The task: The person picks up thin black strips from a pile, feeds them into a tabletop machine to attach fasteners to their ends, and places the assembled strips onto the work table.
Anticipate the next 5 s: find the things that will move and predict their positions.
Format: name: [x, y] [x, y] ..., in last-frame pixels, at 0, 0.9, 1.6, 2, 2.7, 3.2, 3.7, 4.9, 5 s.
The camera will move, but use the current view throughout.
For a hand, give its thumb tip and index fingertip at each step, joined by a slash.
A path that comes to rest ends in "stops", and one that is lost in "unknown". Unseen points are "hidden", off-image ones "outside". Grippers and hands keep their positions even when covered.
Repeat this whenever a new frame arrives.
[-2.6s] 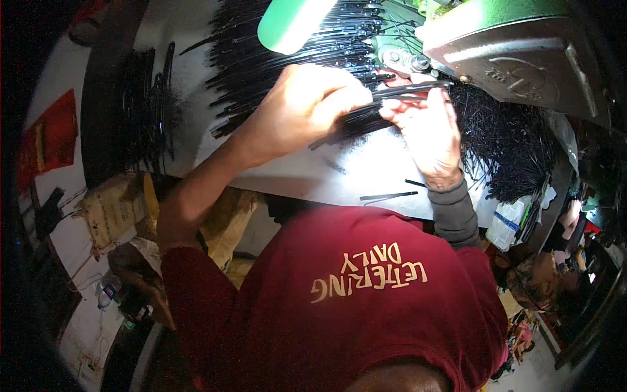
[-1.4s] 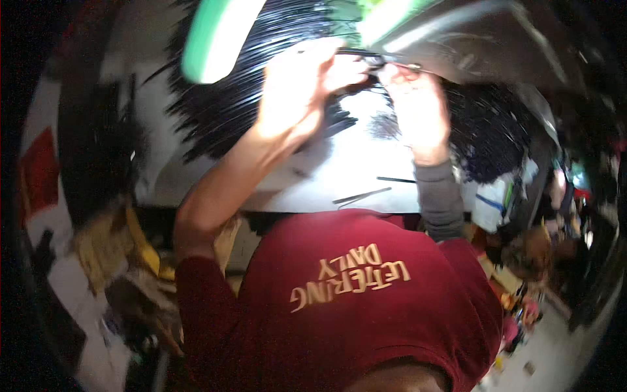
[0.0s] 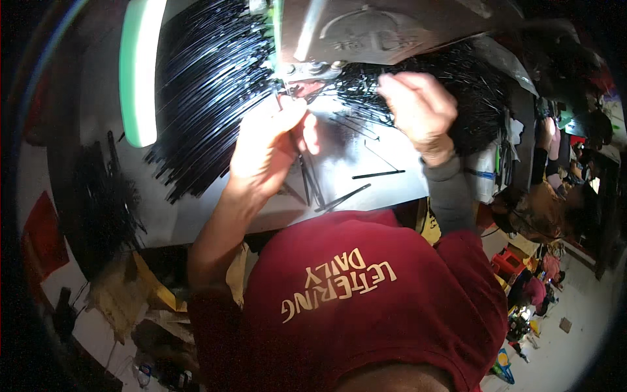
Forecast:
bunch of long thin black strips: [300, 157] [291, 154] [293, 151] [297, 145] [299, 140] [308, 139] [306, 133] [110, 171] [116, 174]
left hand: [298, 109]/[303, 108] [314, 92]/[312, 75] [317, 89]/[316, 65] [323, 77]/[314, 53] [322, 81]/[320, 61] [325, 84]/[319, 68] [325, 69]/[318, 58] [114, 151]/[103, 145] [127, 160]/[115, 153]
right hand: [390, 91]/[390, 81] [333, 82]/[326, 79] [341, 76]/[328, 77] [345, 74]/[330, 75] [342, 76]/[336, 96] [321, 113]/[311, 132] [325, 104]/[310, 118] [387, 157]/[378, 143] [387, 154]/[380, 141]

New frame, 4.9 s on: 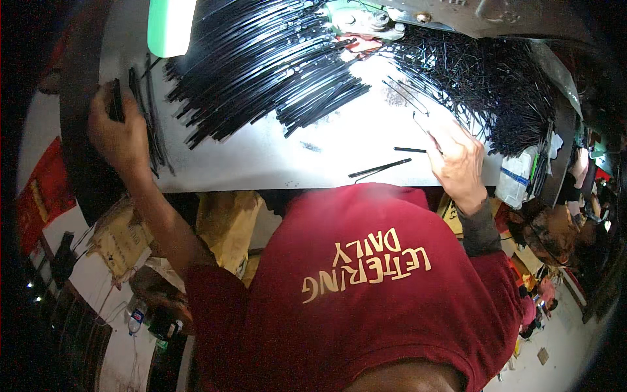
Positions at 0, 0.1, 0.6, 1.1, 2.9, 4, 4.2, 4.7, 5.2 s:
bunch of long thin black strips: hidden hidden hidden hidden hidden [370, 37] [375, 35] [359, 44] [342, 54]
short black strip: [411, 150] [411, 155] [407, 131] [379, 118] [389, 70] [393, 56] [399, 54] [408, 49] [359, 60]
left hand: [132, 87]/[120, 81] [146, 97]/[134, 89] [277, 105]/[279, 96] [367, 126]/[371, 124] [345, 46]/[356, 19] [359, 39]/[367, 18] [361, 39]/[370, 17] [367, 56]/[374, 17] [327, 72]/[326, 85]
right hand: [432, 134]/[426, 117] [432, 131]/[427, 116] [432, 143]/[430, 130] [383, 143]/[374, 133] [377, 61]/[371, 56] [379, 45]/[374, 48] [382, 45]/[376, 49] [390, 48]/[382, 52] [374, 69]/[367, 53]

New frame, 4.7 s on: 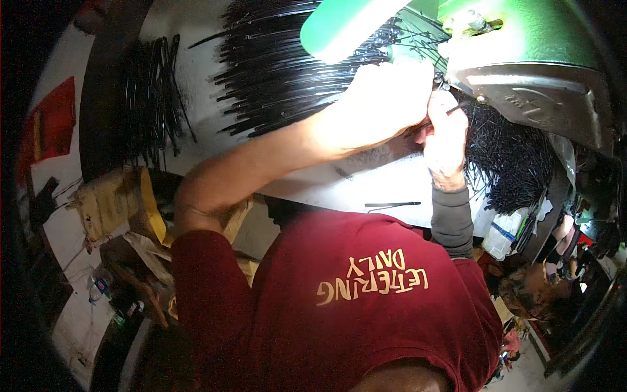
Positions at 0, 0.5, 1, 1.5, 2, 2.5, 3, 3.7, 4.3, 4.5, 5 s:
bunch of long thin black strips: [410, 92] [394, 97] [391, 102] [417, 64] [418, 66] [424, 66] [425, 65] [427, 66] [431, 70] [428, 70] [438, 137]
short black strip: [452, 111] [410, 109] [414, 107] hidden hidden hidden hidden hidden hidden hidden hidden
left hand: [414, 105]/[431, 74] [381, 111]/[374, 122] [363, 100]/[363, 106] [395, 56]/[409, 59] [408, 66]/[409, 73] [414, 71]/[414, 69] [407, 65]/[420, 59] [411, 61]/[416, 61] [411, 70]/[411, 60] [397, 52]/[402, 57] [416, 101]/[424, 97]
right hand: [431, 102]/[423, 103] [416, 118]/[411, 101] [401, 118]/[408, 100] [486, 104]/[470, 85] [484, 101]/[466, 85] [475, 94]/[464, 82] [483, 97]/[468, 80] [487, 98]/[468, 80] [476, 106]/[465, 88] [476, 103]/[461, 92] [516, 138]/[521, 134]

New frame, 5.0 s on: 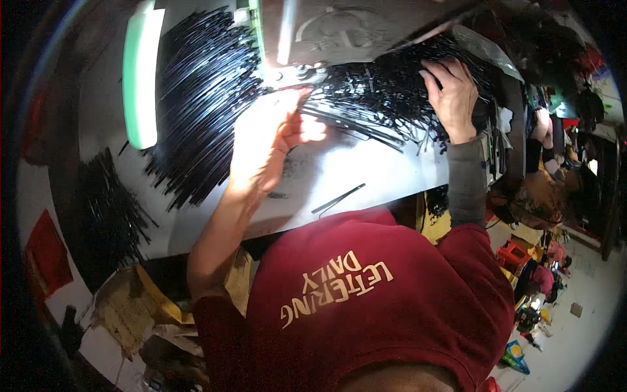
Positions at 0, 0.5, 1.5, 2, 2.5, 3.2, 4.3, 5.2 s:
bunch of long thin black strips: [331, 120] [289, 153] [285, 161] [283, 166] [288, 164] [285, 160] [300, 146] [301, 135]
left hand: [290, 103]/[302, 93] [284, 100]/[296, 98] [304, 101]/[305, 89] [293, 99]/[292, 84] [297, 92]/[291, 70] [303, 82]/[299, 65] [309, 87]/[304, 70] [311, 71]/[301, 74]
right hand: [427, 71]/[430, 64] [320, 107]/[303, 94] [325, 89]/[319, 88] [321, 87]/[315, 85] [322, 82]/[315, 80] [330, 74]/[325, 77] [311, 121]/[306, 137] [315, 106]/[313, 124]

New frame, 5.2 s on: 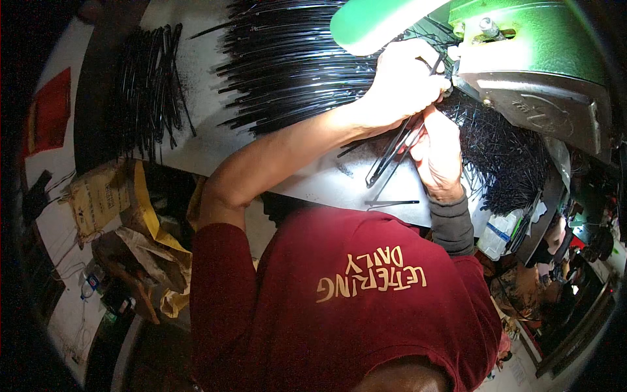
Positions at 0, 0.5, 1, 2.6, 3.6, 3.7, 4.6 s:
bunch of long thin black strips: [404, 129] [405, 138] [337, 121] hidden hidden hidden hidden
metal-framed eyeglasses: hidden hidden hidden hidden [432, 372] [403, 328] [430, 171]
left hand: [449, 85]/[438, 80] [447, 88]/[440, 87] [372, 49]/[360, 42] [279, 219]/[282, 197] [358, 391]/[360, 375] [347, 353]/[353, 337] [397, 176]/[396, 146]
right hand: [431, 114]/[417, 127] [426, 129]/[417, 114] [416, 132]/[401, 135] [494, 325]/[509, 320] [455, 356]/[468, 343] [455, 323]/[463, 311] [468, 181]/[460, 171]

